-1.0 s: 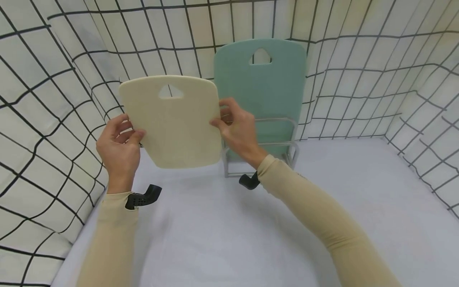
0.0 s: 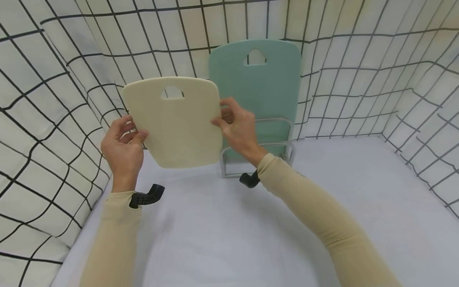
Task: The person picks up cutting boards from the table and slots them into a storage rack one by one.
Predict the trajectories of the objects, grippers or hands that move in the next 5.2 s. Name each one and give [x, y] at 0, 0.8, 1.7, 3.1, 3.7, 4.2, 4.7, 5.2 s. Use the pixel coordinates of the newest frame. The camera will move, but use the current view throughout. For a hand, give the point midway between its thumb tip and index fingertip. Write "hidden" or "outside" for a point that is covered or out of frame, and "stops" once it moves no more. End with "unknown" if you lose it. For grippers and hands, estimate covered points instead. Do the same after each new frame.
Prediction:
cream cutting board: [177, 124] [185, 124] [188, 125] [198, 122] [205, 121] [213, 120] [219, 118] [222, 117]
left hand: [134, 123] [141, 125] [147, 128] [157, 124] [163, 121] [169, 119] [176, 117] [178, 117]
right hand: [206, 114] [212, 113] [216, 114] [226, 112] [233, 112] [239, 112] [246, 110] [249, 110]

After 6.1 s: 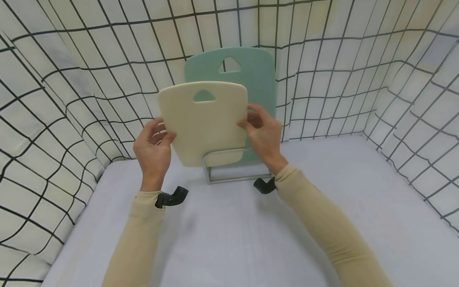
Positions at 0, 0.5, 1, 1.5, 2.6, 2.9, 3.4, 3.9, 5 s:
cream cutting board: [206, 124] [210, 123] [216, 123] [221, 123] [227, 125] [231, 126] [233, 127] [234, 129] [235, 132]
left hand: [163, 125] [168, 125] [173, 125] [178, 125] [186, 127] [189, 127] [192, 129] [195, 131] [195, 134]
right hand: [231, 115] [236, 114] [241, 114] [245, 113] [253, 116] [256, 116] [258, 117] stops

